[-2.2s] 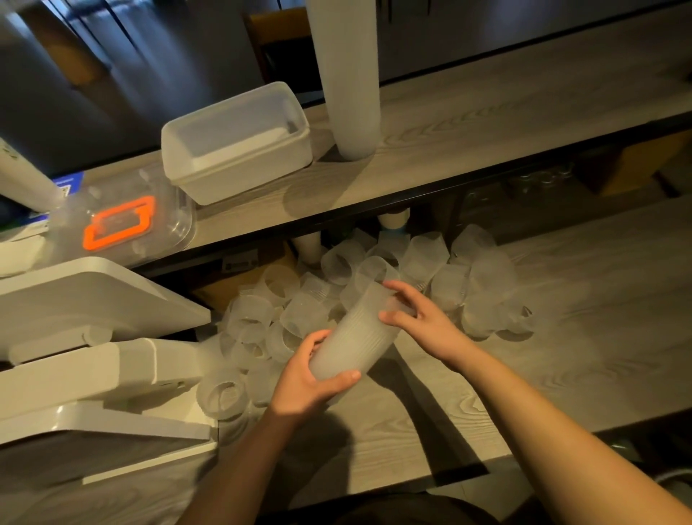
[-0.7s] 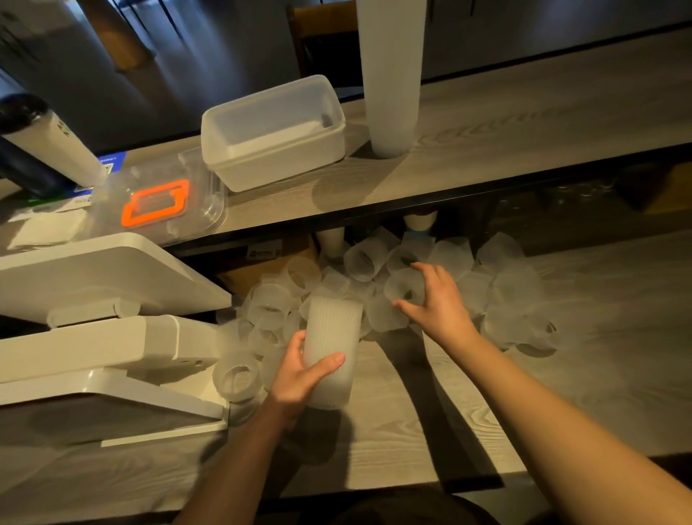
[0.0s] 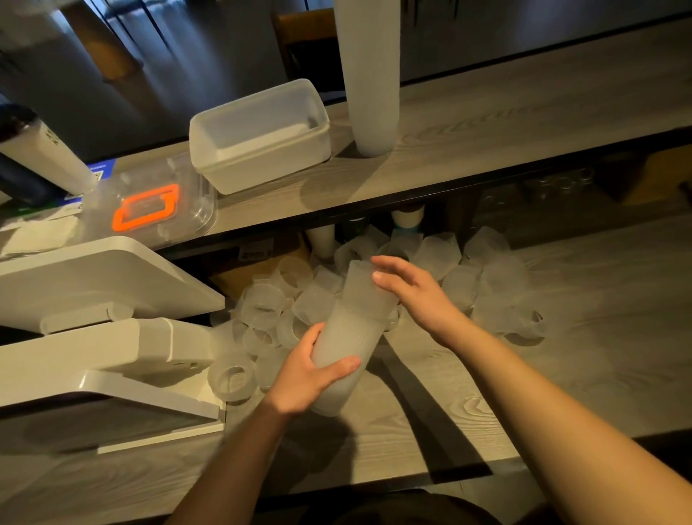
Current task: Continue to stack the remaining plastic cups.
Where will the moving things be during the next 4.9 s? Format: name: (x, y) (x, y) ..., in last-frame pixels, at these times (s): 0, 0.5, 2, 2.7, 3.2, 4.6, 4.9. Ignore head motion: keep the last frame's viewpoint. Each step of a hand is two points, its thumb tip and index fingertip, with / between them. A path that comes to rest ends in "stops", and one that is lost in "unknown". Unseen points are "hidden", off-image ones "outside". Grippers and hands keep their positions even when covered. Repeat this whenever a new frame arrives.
short stack of frosted plastic cups: (344, 357) (337, 348) (328, 351) (322, 353) (314, 343) (350, 349) (355, 345)
frosted ribbed plastic cup: hidden hidden (379, 277) (336, 312) hidden hidden hidden
left hand: (358, 364)/(339, 327) (350, 360)/(333, 323) (344, 363)/(321, 325) (338, 365)/(320, 327) (324, 352)/(306, 322) (365, 381)/(340, 328) (372, 371)/(347, 322)
right hand: (373, 274)/(369, 256) (354, 299)/(346, 290) (382, 271)/(389, 247) (331, 305)/(328, 293) (374, 322)/(391, 284) (376, 303)/(381, 279) (383, 298)/(368, 296)

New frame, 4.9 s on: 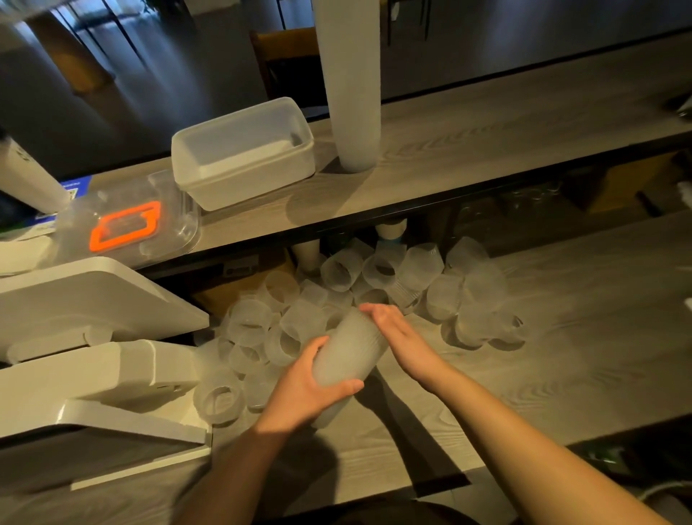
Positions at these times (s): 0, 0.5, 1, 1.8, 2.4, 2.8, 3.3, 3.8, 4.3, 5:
short stack of frosted plastic cups: (346, 359) (351, 342) (346, 341) (349, 365) (339, 356) (329, 344) (327, 343) (327, 352) (332, 367) (339, 365)
frosted ribbed plastic cup: (421, 266) (423, 261) (424, 259) (373, 316) hidden hidden hidden hidden hidden hidden
frosted ribbed plastic cup: (382, 267) (382, 267) (382, 267) (382, 267) (382, 267) (378, 273) (377, 273) (385, 276) (361, 304) (360, 321)
left hand: (363, 385)/(336, 336) (365, 362)/(340, 325) (361, 362)/(335, 328) (364, 390)/(337, 344) (353, 381)/(325, 339) (342, 364)/(314, 327) (341, 361)/(315, 328) (342, 376)/(316, 338) (348, 395)/(319, 348) (356, 390)/(327, 344)
right hand: (372, 311)/(357, 309) (405, 263)/(443, 245) (414, 256)/(440, 240) (370, 313)/(369, 297) (378, 281)/(388, 265) (375, 296)/(380, 254) (376, 292)/(379, 257) (398, 264)/(386, 262) (367, 289)/(357, 278) (357, 315)/(349, 305)

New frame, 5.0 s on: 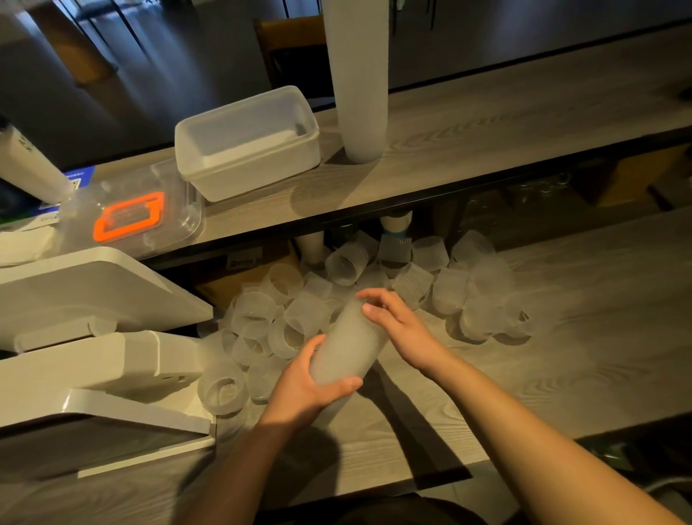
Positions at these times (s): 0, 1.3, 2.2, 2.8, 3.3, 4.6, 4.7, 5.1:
short stack of frosted plastic cups: (344, 357) (337, 340) (348, 352) (337, 337) (333, 332) (362, 337) (363, 331) (361, 326)
frosted ribbed plastic cup: (412, 285) (398, 289) (373, 305) hidden hidden hidden hidden hidden
left hand: (361, 382)/(331, 336) (350, 365)/(325, 328) (362, 380)/(335, 329) (350, 366)/(325, 329) (344, 357)/(319, 321) (373, 371)/(347, 323) (376, 362)/(350, 319) (373, 357)/(347, 320)
right hand: (363, 308)/(353, 297) (395, 287)/(407, 264) (364, 296)/(362, 288) (381, 311)/(401, 274) (390, 317)/(404, 293) (404, 284)/(386, 282) (420, 273)/(410, 272) (440, 296)/(452, 259)

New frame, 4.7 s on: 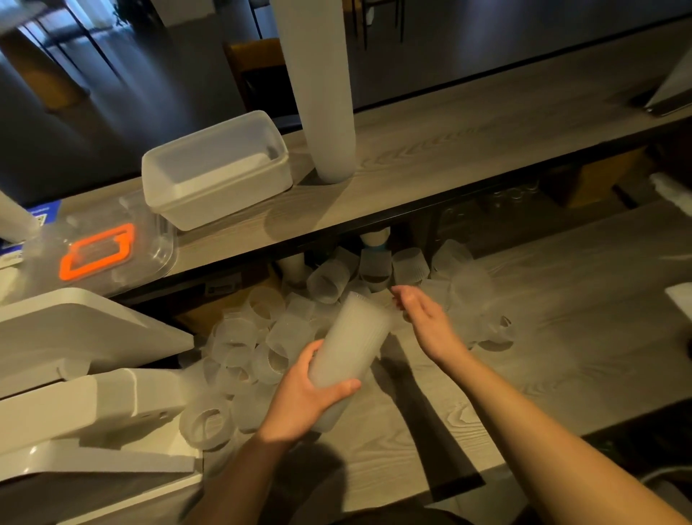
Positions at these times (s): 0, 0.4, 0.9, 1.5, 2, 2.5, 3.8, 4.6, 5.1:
short stack of frosted plastic cups: (345, 353) (342, 347) (339, 354) (329, 387) (317, 403) (347, 368) (375, 342) (376, 359) (374, 361)
frosted ribbed plastic cup: (435, 296) (432, 294) (419, 298) (394, 332) (345, 367) hidden hidden hidden hidden
frosted ribbed plastic cup: hidden hidden hidden hidden hidden hidden (459, 316) (431, 308) hidden
left hand: (358, 385)/(332, 341) (356, 379)/(329, 342) (352, 386)/(328, 348) (335, 434)/(315, 371) (321, 450)/(310, 377) (349, 410)/(331, 355) (386, 376)/(360, 334) (383, 403)/(360, 343) (380, 405)/(359, 346)
right hand: (398, 290)/(389, 288) (422, 308)/(431, 270) (407, 312)/(419, 275) (398, 322)/(408, 291) (347, 350)/(346, 337) (423, 329)/(439, 317) (449, 325)/(469, 295) (429, 298)/(431, 274) (407, 307)/(397, 296)

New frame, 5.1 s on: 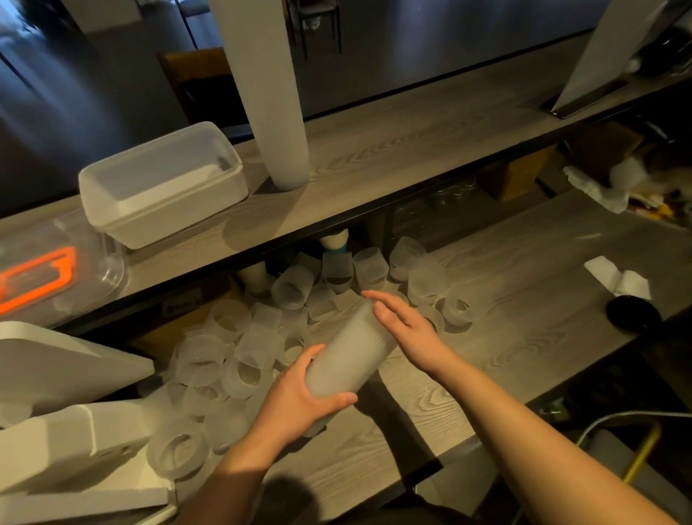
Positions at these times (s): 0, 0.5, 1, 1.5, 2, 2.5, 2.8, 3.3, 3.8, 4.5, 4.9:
short stack of frosted plastic cups: (346, 357) (347, 350) (341, 347) (349, 353) (350, 364) (342, 351) (330, 342) (317, 346) (336, 352) (347, 366) (346, 361)
frosted ribbed plastic cup: (428, 320) (421, 325) (415, 324) (420, 314) (398, 314) hidden hidden hidden hidden hidden hidden
frosted ribbed plastic cup: (389, 309) (389, 309) (389, 309) hidden hidden hidden (385, 306) (383, 316) (400, 292) (391, 309) (382, 307)
left hand: (356, 398)/(330, 345) (358, 388)/(329, 345) (353, 384)/(322, 345) (360, 392)/(331, 346) (358, 410)/(330, 357) (350, 389)/(320, 346) (341, 378)/(309, 344) (333, 385)/(297, 351) (345, 391)/(313, 349) (353, 410)/(325, 355) (355, 402)/(323, 351)
right hand: (372, 301)/(362, 293) (412, 333)/(440, 309) (406, 337)/(425, 309) (416, 308)/(421, 292) (396, 304)/(388, 287) (385, 287)/(368, 293) (377, 303)/(393, 281) (380, 327)/(387, 295) (405, 283)/(402, 278) (392, 296)/(393, 280) (386, 293)/(388, 282)

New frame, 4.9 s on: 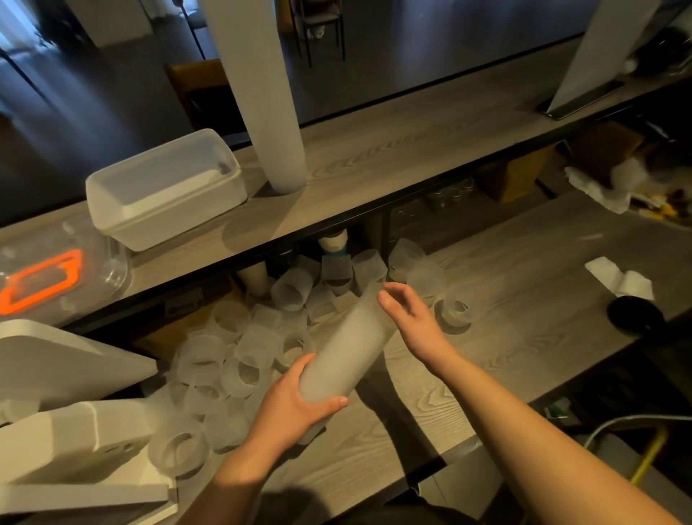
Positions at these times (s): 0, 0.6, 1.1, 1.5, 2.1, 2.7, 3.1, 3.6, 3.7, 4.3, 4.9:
short stack of frosted plastic cups: (341, 360) (354, 345) (360, 331) (356, 335) (366, 347) (357, 366) (360, 358) (346, 345) (345, 345) (339, 347) (336, 363)
frosted ribbed plastic cup: (455, 312) (455, 312) (459, 297) (448, 305) (437, 293) (395, 316) hidden hidden hidden hidden hidden
frosted ribbed plastic cup: hidden hidden hidden hidden (433, 332) (430, 330) (428, 328) (427, 327) (427, 326) (408, 303) (391, 306)
left hand: (348, 401)/(319, 351) (360, 384)/(332, 340) (370, 369)/(342, 332) (369, 372)/(340, 337) (373, 389)/(343, 340) (364, 408)/(337, 352) (365, 402)/(336, 353) (359, 385)/(325, 349) (357, 385)/(326, 349) (349, 387)/(315, 347) (339, 409)/(312, 352)
right hand: (379, 293)/(382, 282) (386, 287)/(375, 292) (440, 291)/(469, 278) (438, 316)/(459, 286) (448, 277)/(445, 274) (396, 304)/(390, 291) (412, 295)/(389, 295) (411, 336)/(443, 308) (412, 340)/(436, 308) (415, 299)/(417, 288) (399, 296)/(397, 281)

